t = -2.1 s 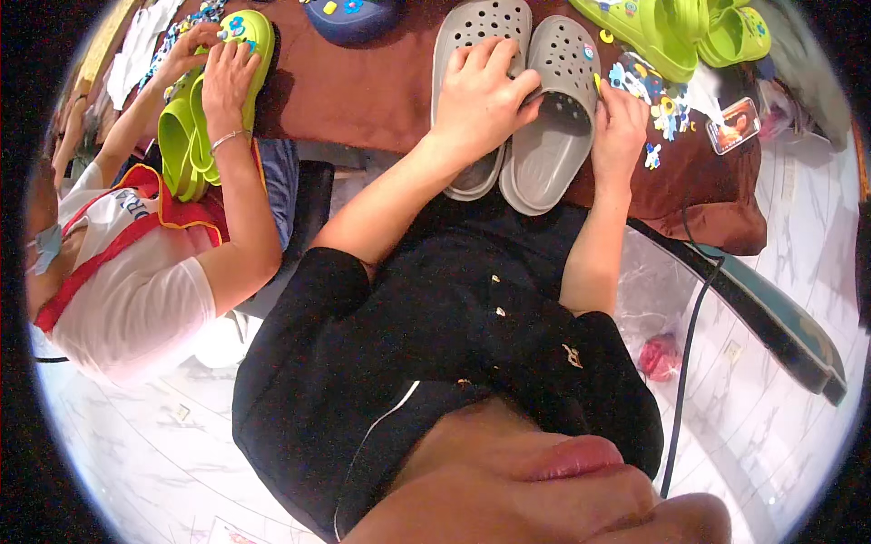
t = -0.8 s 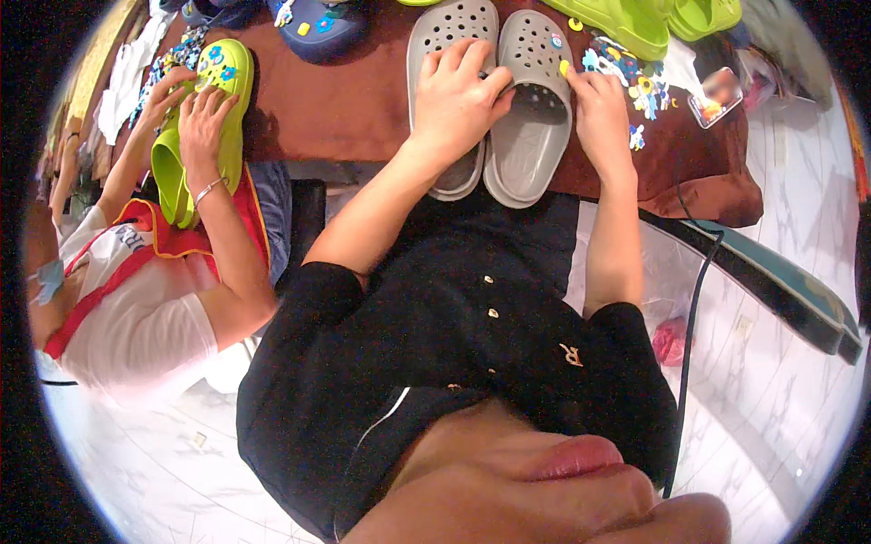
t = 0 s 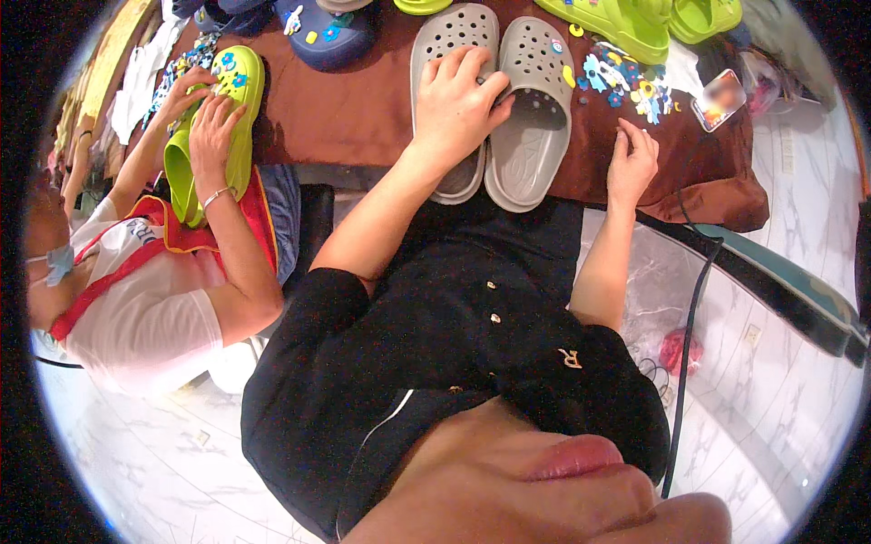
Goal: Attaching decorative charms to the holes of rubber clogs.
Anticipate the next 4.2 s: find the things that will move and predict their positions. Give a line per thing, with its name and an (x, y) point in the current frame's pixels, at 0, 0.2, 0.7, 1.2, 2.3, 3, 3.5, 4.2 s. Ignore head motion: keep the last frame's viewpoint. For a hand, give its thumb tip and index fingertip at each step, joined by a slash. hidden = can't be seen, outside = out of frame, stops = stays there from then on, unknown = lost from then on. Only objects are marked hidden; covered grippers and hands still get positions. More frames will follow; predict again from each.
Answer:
right hand: (623, 133)/(623, 122) (621, 132)/(622, 121) (621, 119)/(623, 111) (580, 104)/(588, 96) (590, 102)/(597, 97) (600, 60)/(600, 56) (546, 35)/(546, 28) (536, 36)/(537, 29)

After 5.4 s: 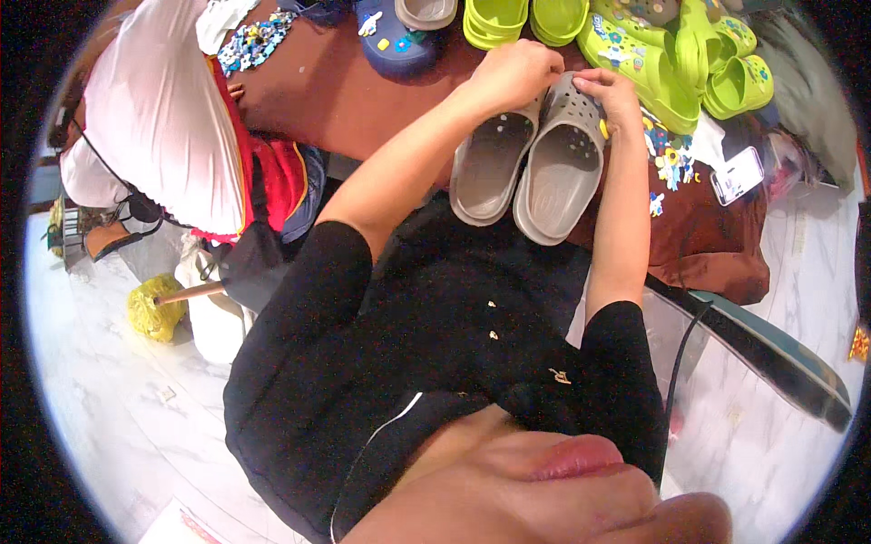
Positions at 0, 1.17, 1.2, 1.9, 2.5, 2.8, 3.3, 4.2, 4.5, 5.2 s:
left hand: (561, 85)/(556, 73) (568, 78)/(567, 68) (569, 79)/(568, 69) (568, 80)/(567, 71) (562, 76)/(565, 71) (561, 78)/(564, 75) (571, 77)/(569, 68) (568, 81)/(572, 68) (561, 86)/(577, 72) (574, 79)/(580, 61)
right hand: (575, 83)/(575, 78) (573, 79)/(574, 72) (574, 80)/(575, 74) (580, 77)/(575, 72) (586, 69)/(580, 64) (586, 67)/(580, 62) (587, 67)/(581, 63) (589, 66)/(585, 63) (589, 64)/(586, 62) (598, 66)/(592, 65)

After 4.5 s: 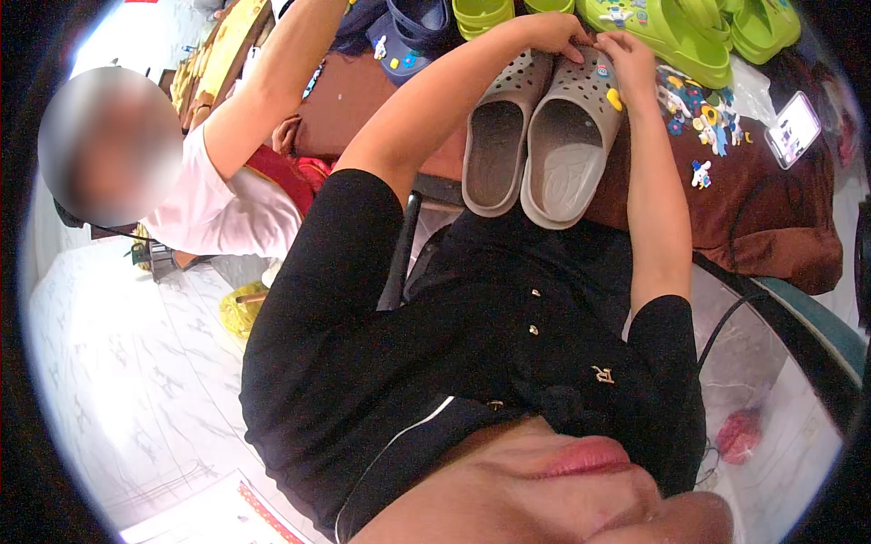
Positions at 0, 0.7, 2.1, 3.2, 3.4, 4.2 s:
left hand: (578, 66)/(593, 49) (585, 56)/(589, 36) (565, 45)/(568, 37) (565, 45)/(570, 39) (567, 50)/(570, 41) (558, 38)/(563, 30)
right hand: (598, 37)/(598, 37) (609, 38)/(606, 39) (648, 88)/(660, 80) (659, 61)/(658, 55) (698, 67)/(697, 59) (660, 76)/(665, 68)

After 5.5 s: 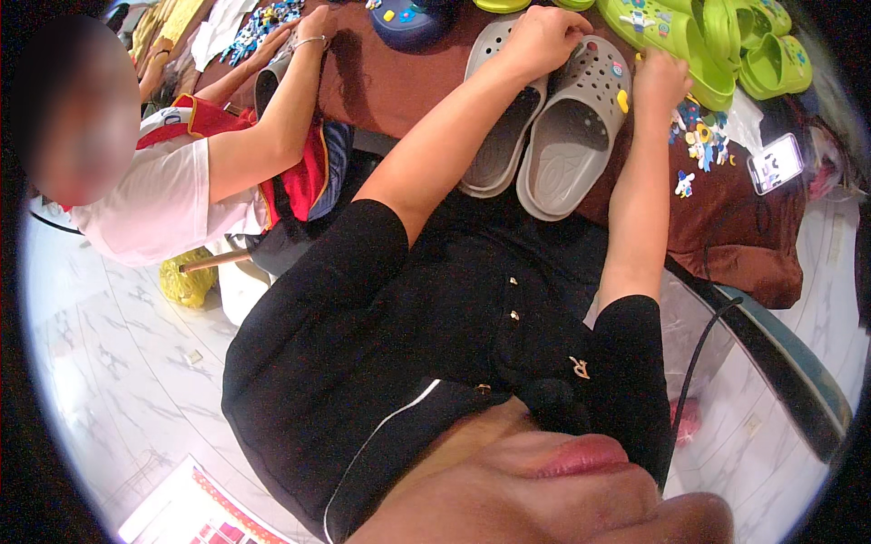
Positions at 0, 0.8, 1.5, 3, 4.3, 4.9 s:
white and yellow flower charm: hidden (611, 38) (588, 63) (577, 58) hidden hidden
left hand: (586, 34)/(590, 27) (602, 46)/(600, 30) (589, 61)/(593, 53) (573, 65)/(572, 52) (562, 71)/(556, 71) (563, 71)/(558, 68)
right hand: (643, 60)/(646, 53) (620, 46)/(623, 36) (644, 47)/(642, 44) (623, 50)/(621, 47) (614, 33)/(605, 38) (614, 27)/(602, 31)

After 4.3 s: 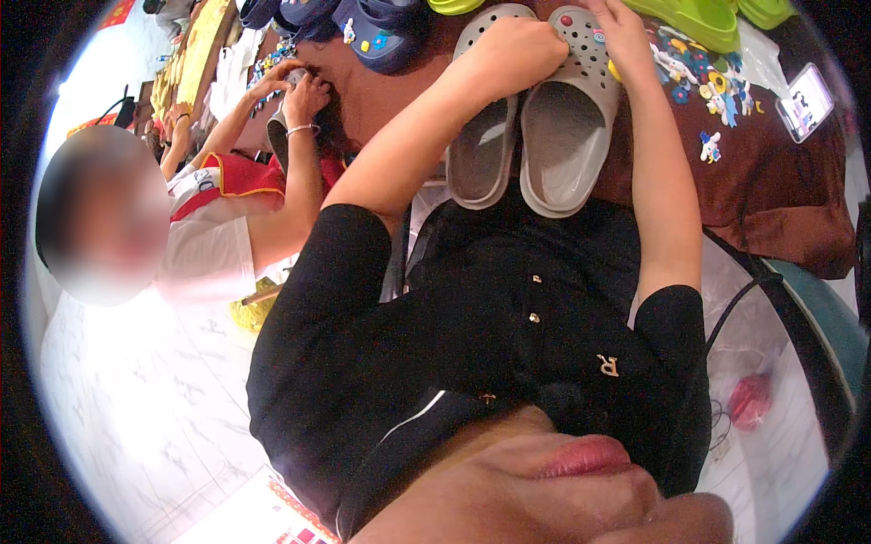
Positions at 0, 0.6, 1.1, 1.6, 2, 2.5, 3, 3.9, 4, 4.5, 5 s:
small blue charm: hidden hidden hidden hidden hidden hidden (680, 87) (573, 65) (573, 65) (575, 67) (570, 73)
left hand: (547, 54)/(543, 55) (548, 54)/(543, 52) (536, 49)/(543, 42) (542, 34)/(545, 18) (544, 31)/(551, 19) (547, 35)/(554, 26) (544, 35)/(551, 23) (547, 36)/(551, 26) (549, 42)/(549, 32) (563, 104)/(562, 70) (554, 96)/(560, 69)
right hand: outside/(586, 7) outside/(580, 1) outside/(585, 7) outside/(636, 0) (729, 24)/(719, 20) (737, 132)/(741, 129) (675, 92)/(688, 89) (574, 60)/(584, 60) (576, 60)/(586, 59) (599, 69)/(595, 62) (590, 107)/(571, 51)

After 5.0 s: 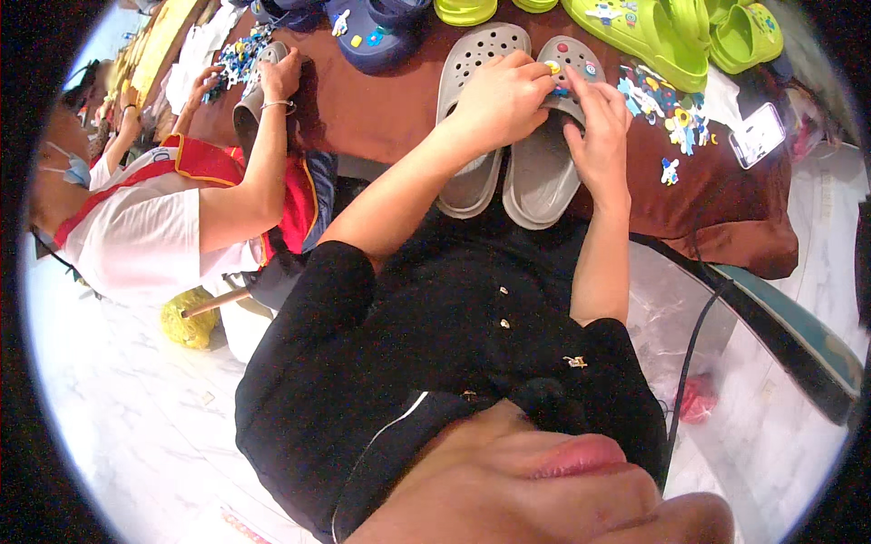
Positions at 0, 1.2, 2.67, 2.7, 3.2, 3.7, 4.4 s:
left hand: (541, 112)/(552, 88) (544, 95)/(549, 86) stops
right hand: (571, 126)/(569, 73) (580, 109)/(566, 74) (578, 116)/(574, 66) (568, 110)/(558, 64) (586, 103)/(567, 71) (581, 102)/(562, 69) (582, 110)/(571, 83)

